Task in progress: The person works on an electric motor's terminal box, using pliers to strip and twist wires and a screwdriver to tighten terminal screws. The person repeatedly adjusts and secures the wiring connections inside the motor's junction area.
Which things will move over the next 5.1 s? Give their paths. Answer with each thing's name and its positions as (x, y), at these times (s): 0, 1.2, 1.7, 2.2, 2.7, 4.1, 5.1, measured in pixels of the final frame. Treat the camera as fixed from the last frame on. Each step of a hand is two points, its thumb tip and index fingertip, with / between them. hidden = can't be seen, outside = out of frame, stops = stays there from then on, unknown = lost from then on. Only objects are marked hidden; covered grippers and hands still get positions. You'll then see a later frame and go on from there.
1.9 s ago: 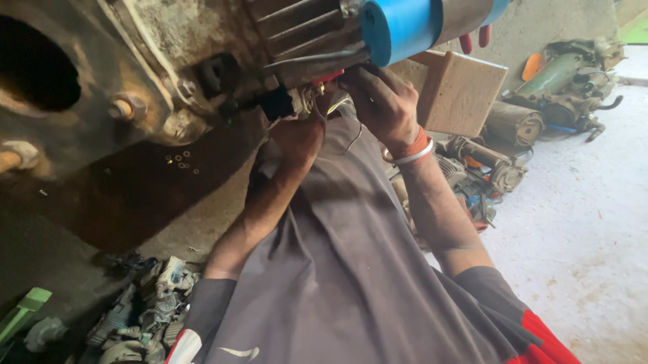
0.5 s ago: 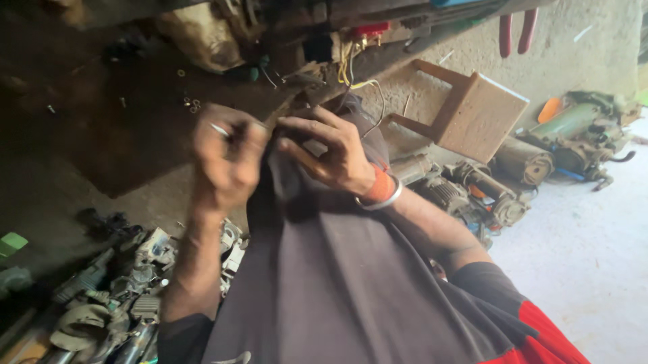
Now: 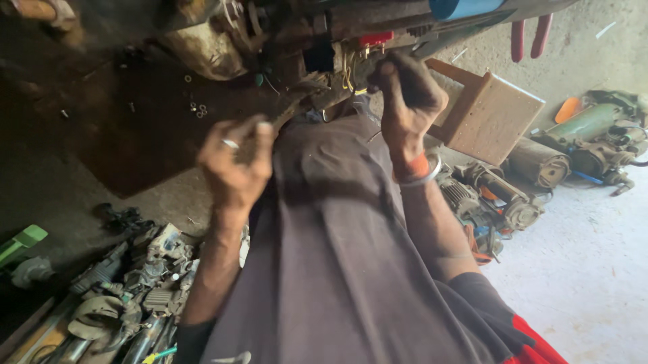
red-handled pliers: (532, 24) (532, 24) (532, 24) (532, 24) hidden hidden (446, 130)
bunch of yellow and black wires: (356, 89) (356, 79) (353, 78) (380, 82) (403, 67) (385, 68) (366, 71)
left hand: (265, 129)/(258, 119) (237, 125)/(234, 118) (331, 116)/(336, 107) (375, 110)/(387, 108) (356, 85)/(359, 68) (351, 97)/(355, 82) (398, 83)/(401, 72)
right hand: (384, 70)/(383, 59) (388, 52)/(384, 45) (385, 67)/(390, 51) (386, 121)/(396, 105) (418, 57)/(431, 46) (407, 77)/(414, 58) (420, 184)/(439, 140)

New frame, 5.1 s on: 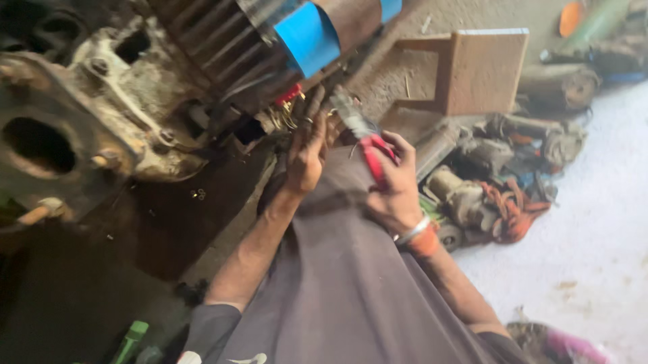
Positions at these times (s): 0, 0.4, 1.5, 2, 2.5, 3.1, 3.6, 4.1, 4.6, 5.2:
red-handled pliers: (367, 136) (328, 138) (323, 152) (326, 142) (325, 148) (330, 140) (325, 140) (328, 137) (328, 145) (331, 144)
bunch of yellow and black wires: (292, 117) (288, 117) (278, 116) stops
left hand: (318, 116)/(323, 101) (290, 113)/(305, 86) (302, 98)/(322, 105) (324, 102)/(319, 124) (325, 96)/(320, 122) (328, 93)/(322, 123) (325, 93)/(322, 116) (327, 88)/(322, 122) (331, 95)/(322, 121) (332, 93)/(324, 119)
right hand: (378, 185)/(367, 147) (342, 190)/(336, 147) (351, 168)/(331, 160) (365, 149)/(343, 166) (343, 172)/(345, 172) (350, 169)/(344, 171) (343, 170)/(336, 170) (346, 170)/(343, 153) (341, 175)/(345, 167) (359, 185)/(353, 176)

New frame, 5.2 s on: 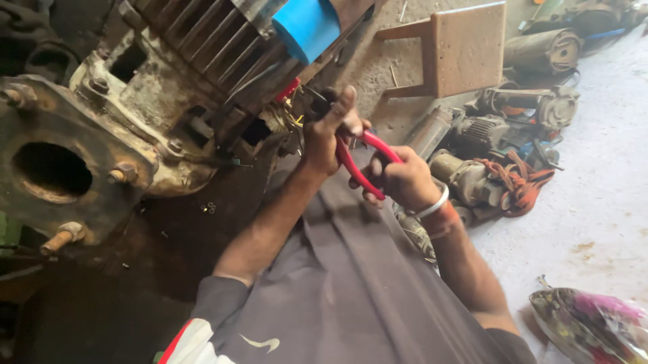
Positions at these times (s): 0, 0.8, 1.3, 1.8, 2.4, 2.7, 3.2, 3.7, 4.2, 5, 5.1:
red-handled pliers: (349, 139) (347, 140) (346, 129) (349, 125) (349, 128) (345, 128) (343, 130) (349, 125) (345, 122) (338, 127) (342, 123)
left hand: (344, 87)/(339, 115) (336, 95)/(338, 117) (315, 93)/(327, 73) (309, 100)/(320, 67) (308, 101)/(318, 71) (305, 100)/(316, 72) (310, 100)/(313, 70) (307, 103)/(316, 72) (307, 98)/(313, 73) (317, 96)/(311, 69) (313, 97)/(311, 69)
right hand: (382, 175)/(373, 167) (362, 191)/(363, 153) (358, 189)/(356, 143) (363, 177)/(360, 140) (369, 181)/(360, 133) (362, 175)/(356, 134) (369, 180)/(342, 143) (364, 181)/(361, 136) (365, 175)/(375, 113) (360, 172)/(343, 130) (364, 174)/(358, 116)

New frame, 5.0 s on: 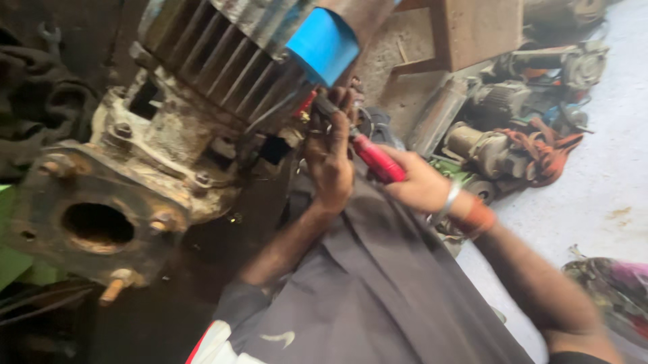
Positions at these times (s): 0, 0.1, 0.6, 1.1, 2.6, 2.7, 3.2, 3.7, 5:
red-handled pliers: (359, 142) (364, 140) (370, 144) (361, 135) (373, 145) (370, 145) (367, 135) (367, 145) (354, 166)
left hand: (337, 118)/(327, 87) (332, 119)/(327, 87) (327, 120)/(330, 90) (329, 116)/(330, 87) (323, 123)/(334, 90) (322, 123)/(334, 91) (324, 120)/(332, 91) (326, 121)/(328, 97) (315, 145)/(333, 119)
right hand: (385, 186)/(364, 143) (390, 187)/(380, 131) (392, 185)/(399, 128) (388, 180)/(381, 123) (384, 191)/(398, 127) (384, 188)/(393, 127) (389, 180)/(383, 126) (393, 183)/(377, 132) (379, 207)/(379, 147)

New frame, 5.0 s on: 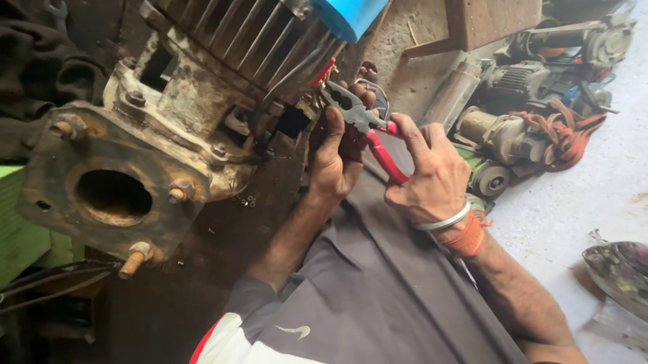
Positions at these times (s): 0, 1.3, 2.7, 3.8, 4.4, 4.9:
red-handled pliers: (372, 127) (373, 113) outside (411, 27) stops
bunch of yellow and black wires: hidden (317, 109) (317, 109) (317, 109) (317, 109) (332, 106)
left hand: (328, 112)/(346, 86) (332, 108)/(333, 83) (266, 213)/(246, 219) (249, 238)/(244, 238) (235, 245)/(231, 244) (311, 172)/(318, 144)
right hand: (396, 178)/(396, 113) (396, 155)/(400, 97) (376, 27)/outside (262, 220)/(252, 215) (286, 209)/(271, 208) (330, 154)/(328, 119)

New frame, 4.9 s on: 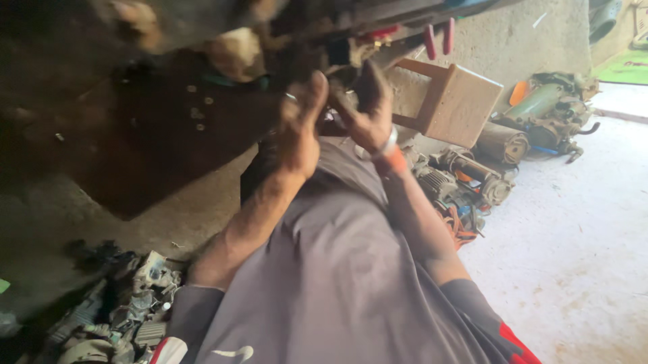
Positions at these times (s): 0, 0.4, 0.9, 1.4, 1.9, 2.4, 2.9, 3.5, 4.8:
metal terminal box cover: (326, 55) (313, 77) (352, 96) (306, 91) (328, 102) (398, 101) (403, 85) (372, 69) (398, 64)
bunch of yellow and black wires: (356, 59) (353, 72) (354, 87) (351, 89) (358, 82) (368, 69) (366, 96) (363, 138) hidden
left hand: (319, 86)/(329, 75) (301, 97)/(302, 74) (359, 113)/(315, 94) (305, 120)/(308, 89) (363, 109)/(350, 104) (421, 115)/(372, 96) (427, 81)/(407, 69) (349, 82)/(336, 63) (377, 80)/(369, 60)
right hand: (337, 91)/(356, 59) (373, 91)/(360, 78) (366, 107)/(356, 100) (375, 109)/(365, 110) (359, 100)/(358, 82) (354, 96)/(352, 79) (355, 98)/(398, 63) (380, 94)/(404, 64) (369, 87)/(414, 71)

